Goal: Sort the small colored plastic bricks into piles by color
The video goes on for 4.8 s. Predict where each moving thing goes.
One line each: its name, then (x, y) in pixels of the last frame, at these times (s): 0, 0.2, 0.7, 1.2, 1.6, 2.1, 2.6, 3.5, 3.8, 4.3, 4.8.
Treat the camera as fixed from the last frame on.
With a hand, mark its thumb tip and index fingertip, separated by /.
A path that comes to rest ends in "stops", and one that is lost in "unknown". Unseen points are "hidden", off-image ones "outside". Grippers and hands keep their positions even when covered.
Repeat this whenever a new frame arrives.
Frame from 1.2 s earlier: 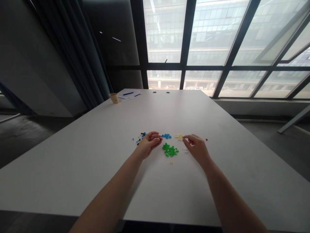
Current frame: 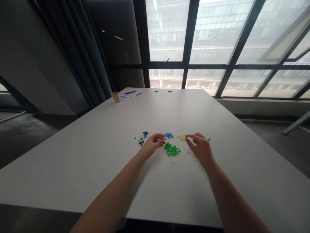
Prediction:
small brown brick: (186, 137) (203, 140) hidden hidden hidden hidden hidden hidden hidden hidden hidden
small green brick: hidden hidden hidden hidden hidden (153, 137) (170, 144) (179, 154) (178, 154) hidden hidden
small brown brick: hidden hidden hidden hidden hidden hidden (141, 149) hidden hidden hidden (166, 140)
left hand: (165, 141)/(165, 138) (148, 138)/(148, 136) (143, 144)/(145, 141) (143, 142)/(145, 142) (143, 141)/(146, 141) (152, 138)/(154, 138) (169, 145)/(168, 144) (149, 143)/(145, 144) (143, 151)/(140, 149) (142, 148)/(142, 148) (163, 138)/(164, 139)
right hand: (188, 139)/(185, 137) (205, 140)/(204, 139) (207, 137)/(207, 136) (207, 134)/(206, 134) (204, 135)/(204, 135) (199, 135)/(197, 135) (173, 147)/(171, 144) (182, 153)/(180, 155) (180, 155)/(179, 155) (180, 150)/(181, 152) (178, 146)/(178, 148)

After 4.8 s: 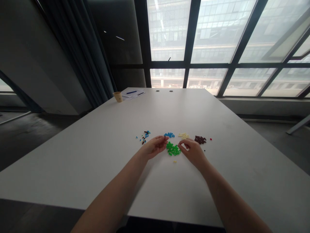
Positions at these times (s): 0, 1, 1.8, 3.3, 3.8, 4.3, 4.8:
small brown brick: (168, 140) (173, 144) (207, 140) hidden hidden hidden hidden
small blue brick: hidden hidden hidden hidden (152, 133) (171, 142) (176, 138)
left hand: (165, 138)/(166, 138) (172, 146)/(174, 145) (160, 135)/(158, 134) (145, 135)/(147, 135) (152, 134)/(152, 134) (173, 143)/(171, 144) (167, 139)/(167, 140)
right hand: (180, 145)/(179, 147) (176, 147)/(174, 143) (210, 141)/(209, 140) (186, 144)/(184, 145) (185, 143)/(183, 144) (179, 144)/(176, 141) (178, 139)/(176, 138)

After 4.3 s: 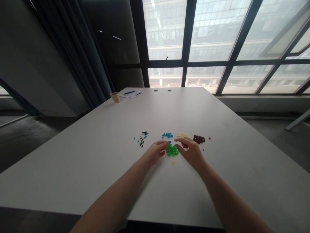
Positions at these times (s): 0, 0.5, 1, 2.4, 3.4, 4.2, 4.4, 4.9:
small blue brick: (170, 142) (174, 138) (163, 132) hidden hidden hidden hidden hidden
dark brown brick: (144, 132) (144, 132) (144, 132) (168, 141) (208, 134) (206, 139) stops
left hand: (171, 143)/(169, 144) (165, 139)/(166, 141) (141, 134)/(145, 130) (168, 143)/(167, 142) (165, 141)/(166, 140) (153, 132)/(155, 132) (141, 128)/(143, 127) (145, 137)/(145, 136)
right hand: (177, 145)/(174, 141) (176, 139)/(174, 138) (166, 132)/(165, 132) (171, 145)/(169, 142) (208, 136)/(210, 136) (208, 141)/(208, 140) (208, 141)/(208, 140) (206, 137)/(206, 137)

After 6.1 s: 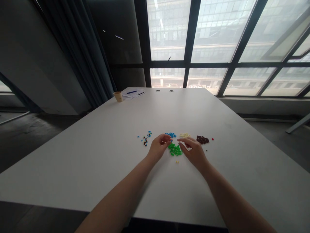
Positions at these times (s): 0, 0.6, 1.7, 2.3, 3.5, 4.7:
small blue brick: (171, 140) (174, 143) (177, 133) hidden hidden hidden
small blue brick: hidden hidden hidden (156, 133) (175, 143) (170, 132)
left hand: (172, 142)/(171, 139) (173, 145)/(175, 141) (147, 136)/(150, 135) (155, 134)/(157, 134) (173, 145)/(175, 145) (149, 136)/(151, 136)
right hand: (181, 144)/(177, 141) (177, 146)/(176, 145) (179, 132)/(177, 133) (186, 141)/(185, 142) (177, 145)/(176, 146) (171, 131)/(171, 132)

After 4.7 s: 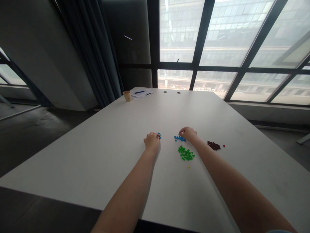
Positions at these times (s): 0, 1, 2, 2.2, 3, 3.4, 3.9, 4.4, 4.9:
light blue brick: hidden hidden hidden (182, 142) (186, 148) (185, 150) (220, 147) stops
left hand: (158, 137)/(159, 137) (158, 137)/(159, 135) (165, 137)/(166, 136) (183, 143)/(182, 142) (188, 150)/(187, 152) (189, 150)/(188, 152) (188, 151)/(187, 150) (163, 131)/(164, 131) (158, 135)/(161, 133)
right hand: (181, 134)/(179, 135) (188, 143)/(186, 143) (198, 143)/(195, 144) (193, 145)/(189, 143) (189, 151)/(187, 149) (189, 150)/(187, 151) (223, 148)/(223, 147) (223, 135)/(222, 143) (202, 144)/(211, 150)

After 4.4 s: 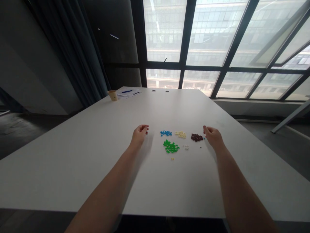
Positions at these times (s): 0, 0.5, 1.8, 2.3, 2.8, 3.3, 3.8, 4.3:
left hand: (148, 127)/(149, 127) (144, 132)/(148, 130) (166, 137)/(167, 136) (168, 141)/(168, 140) (164, 136)/(164, 138) (144, 133)/(148, 131) (145, 133)/(148, 133) (148, 134)/(149, 135)
right hand: (204, 127)/(204, 134) (185, 137)/(193, 142) (175, 138)/(176, 142) (170, 142)/(169, 140) (172, 140)/(170, 140) (169, 137)/(168, 137) (166, 135)/(165, 137) (181, 137)/(181, 138)

